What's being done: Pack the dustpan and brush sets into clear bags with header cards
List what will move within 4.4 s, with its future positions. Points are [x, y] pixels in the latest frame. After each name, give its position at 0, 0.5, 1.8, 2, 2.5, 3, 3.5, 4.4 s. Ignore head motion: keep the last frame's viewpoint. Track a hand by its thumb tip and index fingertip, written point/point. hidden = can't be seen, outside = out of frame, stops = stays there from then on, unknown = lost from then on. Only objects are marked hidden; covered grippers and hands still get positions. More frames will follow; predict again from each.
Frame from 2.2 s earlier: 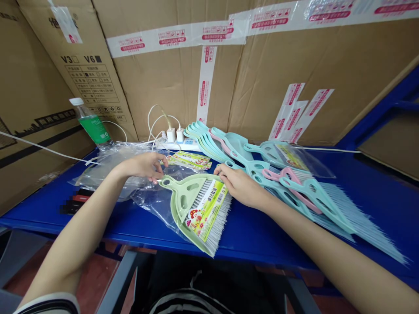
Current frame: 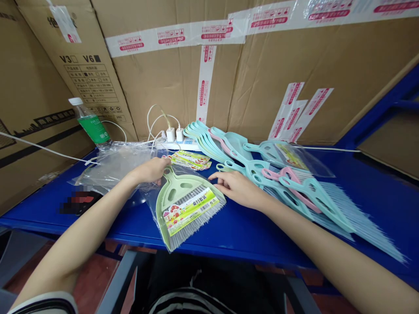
green dustpan and brush set with label card: [185, 203] [185, 204] [183, 203] [183, 203] [182, 204] [182, 204] [187, 197] [183, 193]
left hand: [161, 174]/[169, 175] [161, 173]/[169, 176] [162, 171]/[167, 171] [161, 171]/[167, 173] [160, 172]/[168, 172] [160, 171]/[167, 173] [157, 172]/[166, 173] [156, 166]/[163, 165]
right hand: [214, 185]/[206, 183] [218, 192]/[204, 184] [218, 188]/[221, 193] [218, 188]/[221, 193] [218, 189]/[221, 193] [219, 189]/[222, 194] [219, 178]/[217, 181] [206, 196]/[200, 172]

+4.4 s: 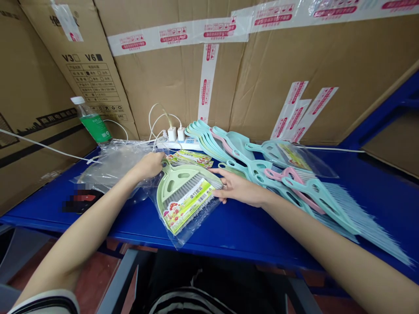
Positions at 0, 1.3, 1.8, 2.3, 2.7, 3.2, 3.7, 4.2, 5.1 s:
green dustpan and brush set with label card: [184, 192] [177, 197] stops
clear plastic bag: [184, 201] [181, 210] stops
left hand: [157, 166]/[165, 164] [161, 160]/[162, 162] [160, 160]/[163, 161] [162, 159]/[160, 161] [163, 160]/[162, 160] [164, 161]/[162, 160] [164, 161]/[162, 160] stops
right hand: [208, 195]/[202, 171] [216, 203]/[201, 184] [218, 203]/[199, 187] [218, 204]/[200, 187] [218, 204]/[201, 188] [217, 206]/[200, 189] [215, 207]/[201, 190] [216, 207]/[200, 190] [216, 208]/[205, 201]

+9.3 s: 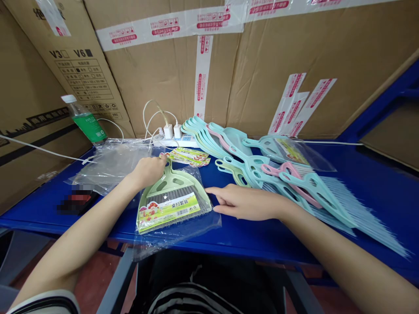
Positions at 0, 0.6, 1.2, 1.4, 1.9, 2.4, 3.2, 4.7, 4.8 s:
right hand: [213, 209]/[207, 203] [213, 208]/[207, 204] [213, 209]/[207, 204] [214, 209]/[208, 204] [213, 209]/[208, 205] [214, 209]/[208, 204] [215, 208]/[207, 204] [226, 224]/[189, 200] [223, 225]/[189, 201]

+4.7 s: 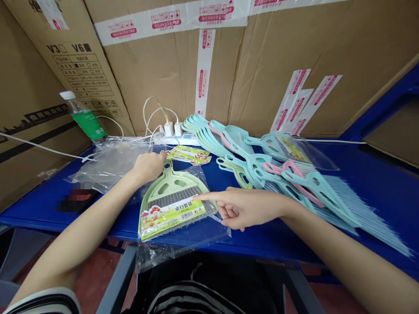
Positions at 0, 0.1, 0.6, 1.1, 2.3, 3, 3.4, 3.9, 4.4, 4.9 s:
right hand: [227, 223]/[190, 199] [224, 223]/[190, 199] [220, 233]/[193, 218] [221, 232]/[194, 219] [224, 233]/[193, 219] [225, 234]/[194, 219] [225, 234]/[194, 218] [225, 233]/[194, 219] [241, 224]/[194, 218] [229, 219]/[196, 214]

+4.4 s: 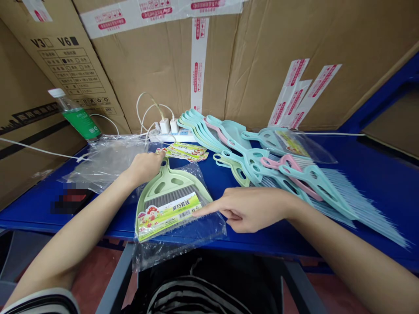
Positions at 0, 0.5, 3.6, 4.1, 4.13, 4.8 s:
right hand: [238, 221]/[190, 215] [225, 216]/[192, 212] [218, 215]/[191, 208] [218, 215]/[190, 205] [218, 215]/[190, 205] [215, 208]/[191, 208]

